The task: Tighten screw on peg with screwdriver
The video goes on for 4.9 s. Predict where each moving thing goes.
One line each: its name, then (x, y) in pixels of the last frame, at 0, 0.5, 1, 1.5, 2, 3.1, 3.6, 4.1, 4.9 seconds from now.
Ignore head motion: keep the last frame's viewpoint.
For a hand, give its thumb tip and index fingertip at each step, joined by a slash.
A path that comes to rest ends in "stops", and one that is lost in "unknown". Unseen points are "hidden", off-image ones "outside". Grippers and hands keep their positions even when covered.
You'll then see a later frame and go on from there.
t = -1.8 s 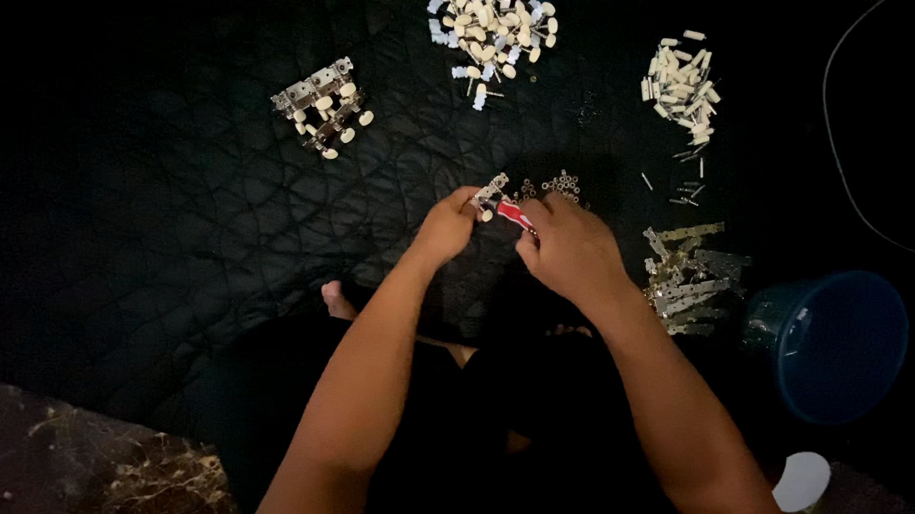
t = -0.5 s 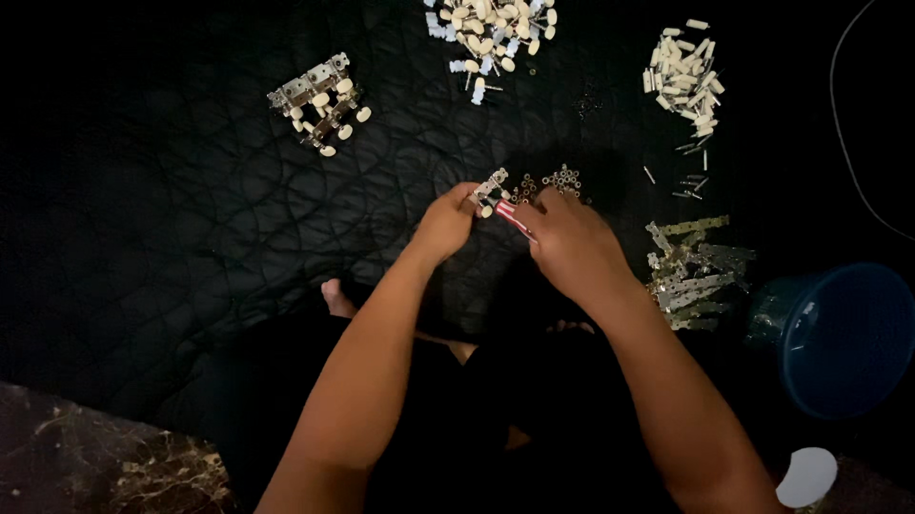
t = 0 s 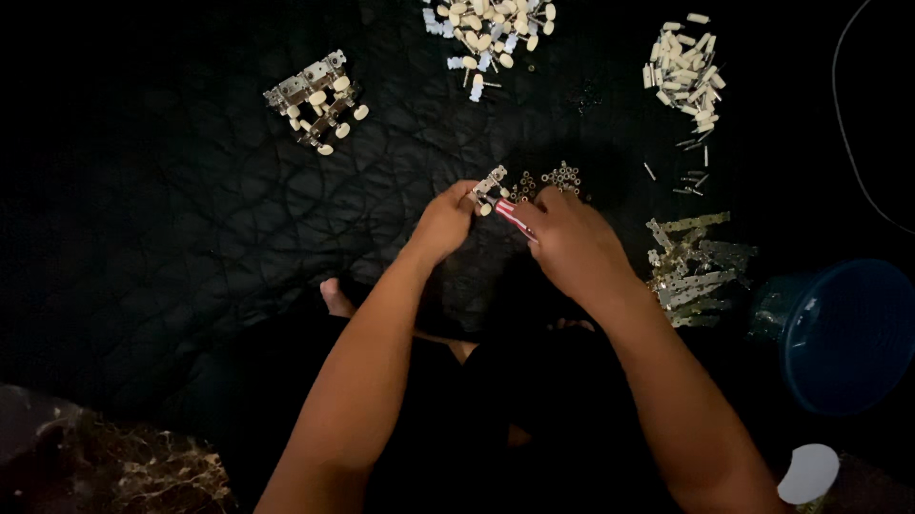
flag-patterned screwdriver: (512, 216) (492, 196) (494, 187) (497, 178) (489, 187) (495, 188) (485, 189) (499, 179) (493, 187)
right hand: (538, 239)/(527, 221) (506, 213)/(499, 205) (485, 184)/(488, 153) (501, 171)/(512, 169) (491, 181)/(499, 168) (503, 163)/(529, 172) (487, 187)/(494, 172) (496, 179)/(518, 165) (497, 176)/(509, 166)

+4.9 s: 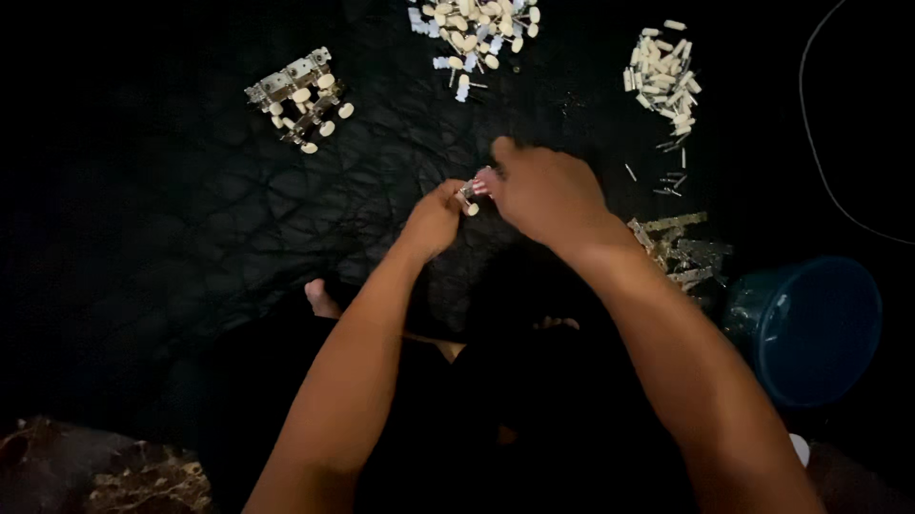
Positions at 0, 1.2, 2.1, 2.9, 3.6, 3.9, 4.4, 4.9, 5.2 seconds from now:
metal guitar tuner plate with cream pegs: (469, 193) (467, 195) (468, 191) (466, 196) (465, 195) (464, 195) (466, 197) (469, 190) (474, 168)
flag-patterned screwdriver: (482, 186) (472, 175) (480, 177) (473, 186) (470, 189) (468, 190) (472, 196) (480, 203) (538, 281)
right hand: (486, 174)/(497, 164) (469, 186)/(473, 168) (484, 179)/(500, 163) (479, 179)/(485, 163) (474, 192)/(482, 181) (478, 210)/(478, 177) (484, 201)/(487, 191) (487, 204)/(495, 190) (540, 291)/(546, 276)

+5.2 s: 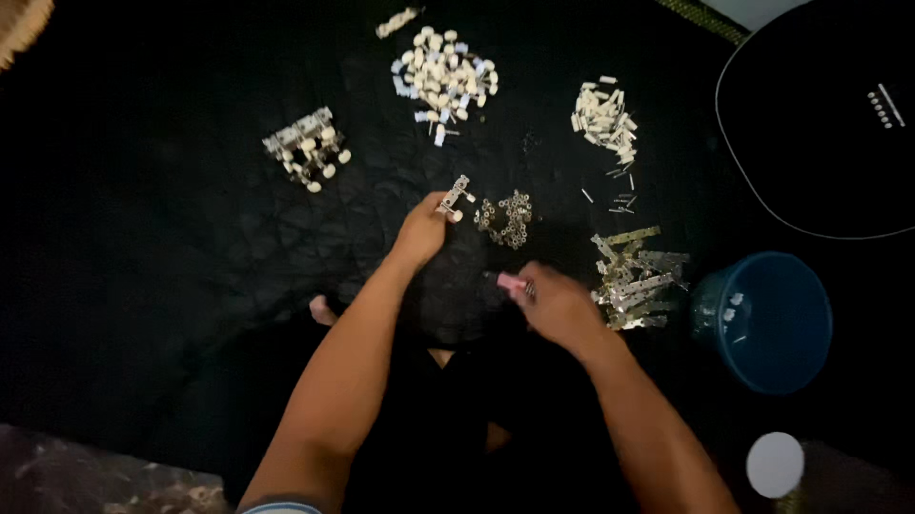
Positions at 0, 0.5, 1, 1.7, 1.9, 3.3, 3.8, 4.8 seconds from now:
metal guitar tuner plate with cream pegs: (453, 197) (491, 202) (502, 203) (507, 199) (500, 194) (456, 155) (448, 149) (374, 106)
left hand: (439, 212)/(456, 202) (474, 236)/(479, 203) (488, 233)/(497, 230) (501, 244)/(510, 229) (476, 223)/(491, 226) (454, 204)/(458, 197) (450, 197)/(450, 191) (369, 157)/(372, 149)
right hand: (514, 291)/(520, 280) (506, 241)/(507, 218) (523, 230)/(526, 214) (518, 226)/(524, 216) (512, 227)/(522, 208) (536, 239)/(540, 222) (514, 244)/(518, 227) (438, 135)/(435, 134)

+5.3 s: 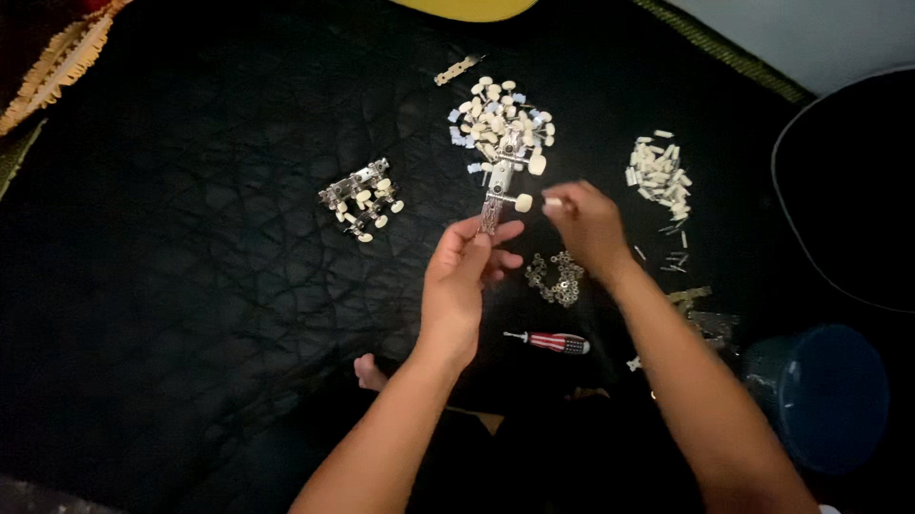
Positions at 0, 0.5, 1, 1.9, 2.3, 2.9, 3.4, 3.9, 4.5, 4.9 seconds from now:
metal guitar tuner plate with cream pegs: (502, 183) (607, 272) (626, 304) (648, 321) (627, 296) (629, 309) (600, 299) (534, 241) (481, 223) (485, 223)
tuning peg with cream knob: (553, 203) (611, 324) (632, 322) hidden hidden hidden hidden (546, 287) (500, 269) (504, 269)
left hand: (478, 237)/(493, 220) (561, 306)/(568, 292) (584, 322)/(586, 309) (610, 345)/(617, 328) (606, 342)/(605, 318) (593, 341)/(593, 318) (579, 326)/(573, 315) (527, 277)/(531, 271) (476, 254)/(485, 248) (482, 253)/(489, 247)
right hand: (545, 205)/(544, 196) (614, 335)/(628, 318) (599, 334)/(606, 323) (602, 349)/(598, 341) (598, 336)/(598, 327) (597, 344)/(599, 338) (579, 336)/(582, 318) (626, 290)/(633, 273) (568, 316)/(569, 294) (564, 321)/(566, 301)

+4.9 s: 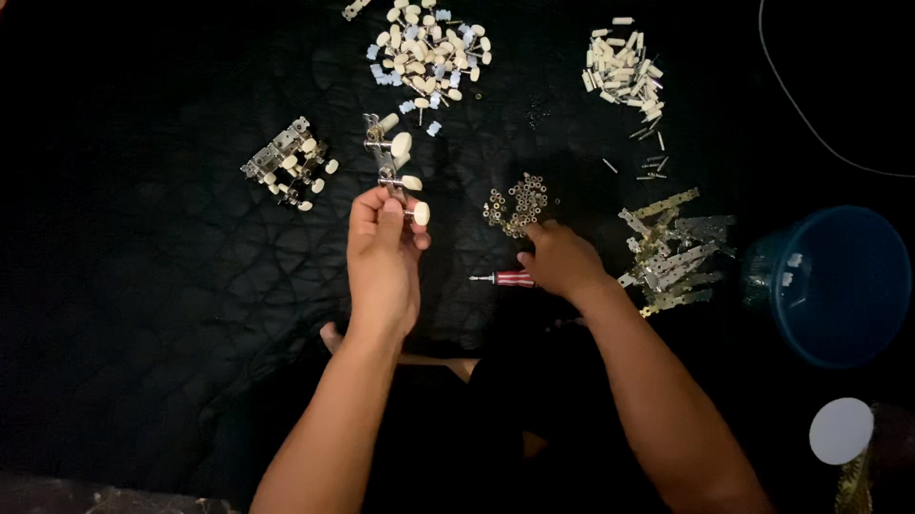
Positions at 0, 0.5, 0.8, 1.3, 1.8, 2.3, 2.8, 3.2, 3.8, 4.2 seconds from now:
metal guitar tuner plate with cream pegs: (386, 166) (382, 164) (379, 163) (377, 162) (377, 162) (377, 156) (375, 153) (371, 150) (315, 134) (291, 120)
tuning peg with cream knob: (419, 213) (416, 212) (415, 211) (411, 210) (413, 211) (412, 205) (411, 202) (406, 199) (363, 182) (348, 167)
left hand: (390, 200)/(396, 192) (388, 201)/(396, 190) (387, 201)/(392, 189) (386, 201)/(389, 188) (386, 200)/(387, 191) (387, 194)/(388, 184) (384, 194)/(389, 183) (381, 191)/(384, 182) (335, 175)/(337, 165) (321, 159)/(322, 148)
right hand: (524, 255)/(528, 234) (520, 256)/(525, 236) (522, 256)/(525, 233) (521, 258)/(524, 235) (547, 215)/(550, 187) (512, 179)/(519, 157) (506, 185)/(501, 171) (486, 203)/(489, 197) (444, 145)/(440, 121) (431, 121)/(428, 93)

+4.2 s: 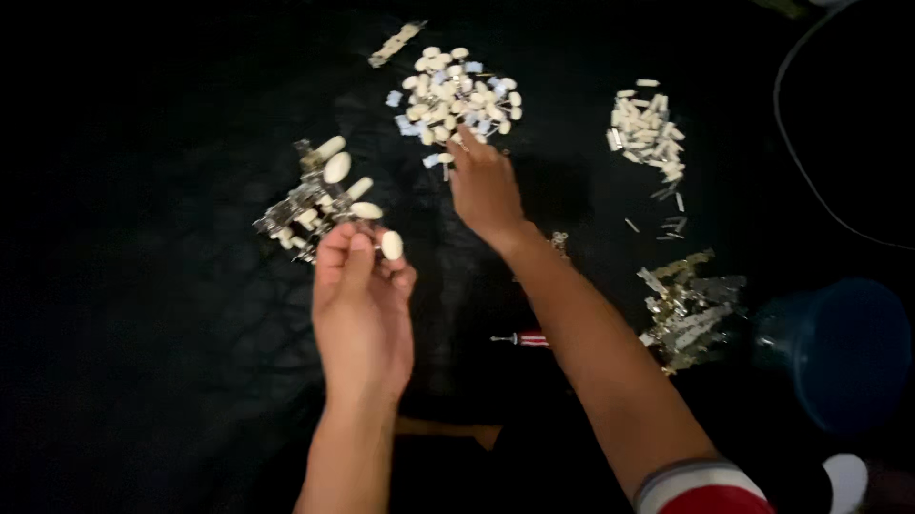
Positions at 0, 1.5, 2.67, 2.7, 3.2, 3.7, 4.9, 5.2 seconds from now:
metal guitar tuner plate with cream pegs: (332, 196) (435, 206) (460, 210) (459, 208) (467, 211) (464, 209) (416, 248) (401, 286)
tuning peg with cream knob: (390, 246) (450, 252) (487, 247) (486, 247) (489, 247) (489, 248) (453, 279) (429, 314)
left hand: (362, 237)/(363, 225) (434, 240)/(437, 234) (474, 253)/(463, 238) (474, 254)/(463, 239) (477, 250)/(464, 239) (474, 249)/(462, 238) (434, 290)/(423, 273) (407, 320)/(402, 307)
right hand: (453, 171)/(452, 143) (640, 179)/(638, 149) (626, 180)/(620, 168) (630, 178)/(625, 166) (675, 167)/(705, 139) (679, 250)/(704, 170) (684, 443)/(677, 401) (684, 429)/(683, 382)

